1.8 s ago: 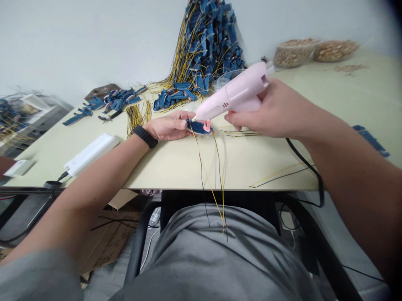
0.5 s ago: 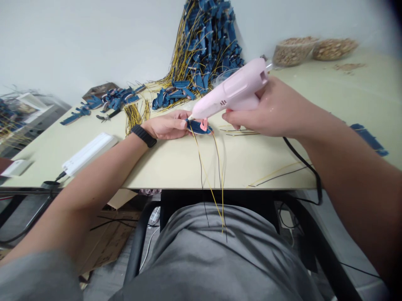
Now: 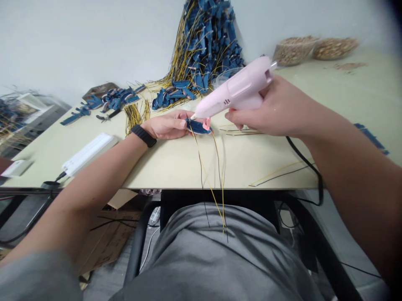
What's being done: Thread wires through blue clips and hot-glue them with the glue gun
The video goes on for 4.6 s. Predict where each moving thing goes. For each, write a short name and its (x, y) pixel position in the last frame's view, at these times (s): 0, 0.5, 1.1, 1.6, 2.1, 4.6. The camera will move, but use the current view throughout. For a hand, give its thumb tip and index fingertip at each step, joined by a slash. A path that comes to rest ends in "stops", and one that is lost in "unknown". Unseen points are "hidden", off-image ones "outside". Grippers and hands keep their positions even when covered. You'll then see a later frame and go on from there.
pink hot glue gun: (240, 89) (240, 91) (241, 94) (236, 98) (239, 97) outside
left hand: (185, 126)/(206, 124) (185, 124)/(207, 125) (182, 127)/(207, 129) (189, 129)/(205, 132) (191, 131)/(206, 130) (190, 132)/(205, 128)
right hand: (226, 124)/(237, 119) (225, 126)/(241, 119) (226, 126)/(236, 118) (224, 130)/(234, 120) (229, 124)/(237, 119) outside/(387, 64)

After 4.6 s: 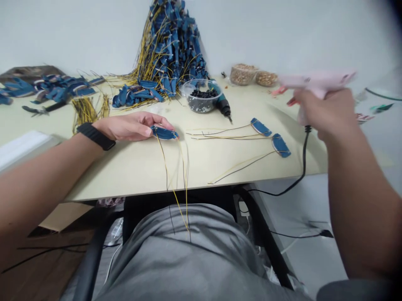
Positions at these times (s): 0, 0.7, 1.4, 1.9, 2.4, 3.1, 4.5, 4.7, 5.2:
pink hot glue gun: (315, 88) (303, 114) (296, 113) stops
blue clip with wires: (164, 133) hidden hidden (150, 119) (73, 71) (126, 100) (148, 119) stops
blue clip with wires: (261, 127) (261, 127) (259, 127) (253, 108) (161, 32) outside hidden hidden hidden
blue clip with wires: (281, 145) (281, 145) (281, 145) (281, 145) (281, 145) (281, 145) (276, 145) (265, 142) (245, 118)
right hand: (296, 97)/(290, 96) (294, 127)/(300, 127) (267, 123)/(267, 128) (261, 106)/(256, 109) (166, 30)/(159, 32) outside (277, 144)/(290, 150) (268, 141)/(283, 145) (243, 120)/(247, 121)

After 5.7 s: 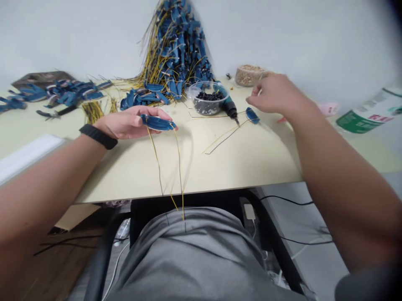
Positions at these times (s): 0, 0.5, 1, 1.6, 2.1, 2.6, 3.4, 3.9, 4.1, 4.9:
blue clip with wires: (158, 123) (159, 127) (158, 128) (158, 129) (155, 129) (142, 122) (244, 114) (267, 132) stops
left hand: (145, 119)/(167, 121) (139, 125)/(168, 124) (135, 128)/(163, 131) (139, 132)/(162, 130) (136, 129)/(166, 127) (106, 97)/(173, 116) (95, 44)/(133, 78) (131, 58)/(141, 91) (136, 59)/(140, 95) (158, 94)/(131, 104)
right hand: (249, 99)/(250, 103) (170, 122)/(167, 125) (163, 125)/(161, 130) (163, 127)/(162, 131) (161, 128)/(163, 131) (159, 117)/(159, 122) (249, 107)/(255, 111) (269, 129)/(273, 132) (273, 131)/(276, 133) (254, 98)/(259, 98)

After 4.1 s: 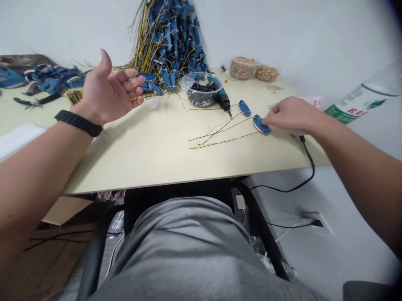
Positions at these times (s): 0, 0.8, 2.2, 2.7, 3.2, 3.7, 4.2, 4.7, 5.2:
blue clip: hidden hidden (141, 82) (152, 95) (166, 124) stops
yellow and black wire: hidden hidden hidden hidden hidden hidden (97, 106) (134, 111) (166, 116)
left hand: (124, 43)/(130, 84) (150, 83)/(122, 93) (140, 91)/(145, 94) (151, 101)/(148, 103) (137, 87)/(137, 95) (98, 131)/(108, 130) (111, 99)/(111, 101) unknown
right hand: (264, 123)/(267, 125) (247, 89)/(250, 89) (199, 104)/(195, 106) (200, 107)/(192, 108) (199, 109)/(192, 109) (192, 108)/(190, 111) (195, 109)/(191, 112) (162, 135)/(161, 108) unknown

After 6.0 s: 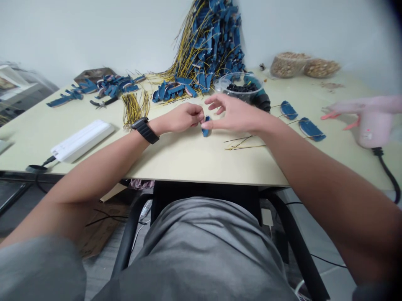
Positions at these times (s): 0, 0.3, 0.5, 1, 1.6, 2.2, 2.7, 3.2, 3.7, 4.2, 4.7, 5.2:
left hand: (200, 123)/(198, 125) (204, 124)/(199, 126) (203, 122)/(199, 126) (205, 121)/(201, 123) (204, 117)/(202, 121) (198, 125)/(201, 114) (212, 141)/(211, 118) (213, 143)/(209, 119) (214, 142)/(209, 119) stops
right hand: (203, 130)/(201, 109) (204, 120)/(211, 120) (205, 123)/(210, 122) (209, 120)/(212, 118) (210, 119)/(212, 118) (211, 118)/(214, 118) (210, 120)/(213, 120) (211, 120)/(213, 121) (210, 122)/(212, 121) stops

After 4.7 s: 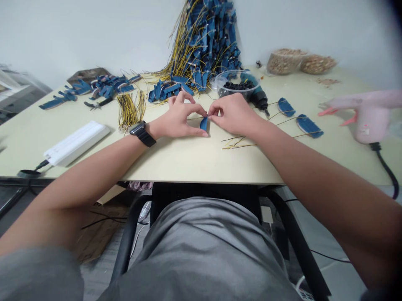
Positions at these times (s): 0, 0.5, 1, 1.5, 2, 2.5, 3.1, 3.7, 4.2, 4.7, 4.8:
right hand: (208, 120)/(207, 121) (209, 119)/(207, 122) (212, 117)/(208, 121) stops

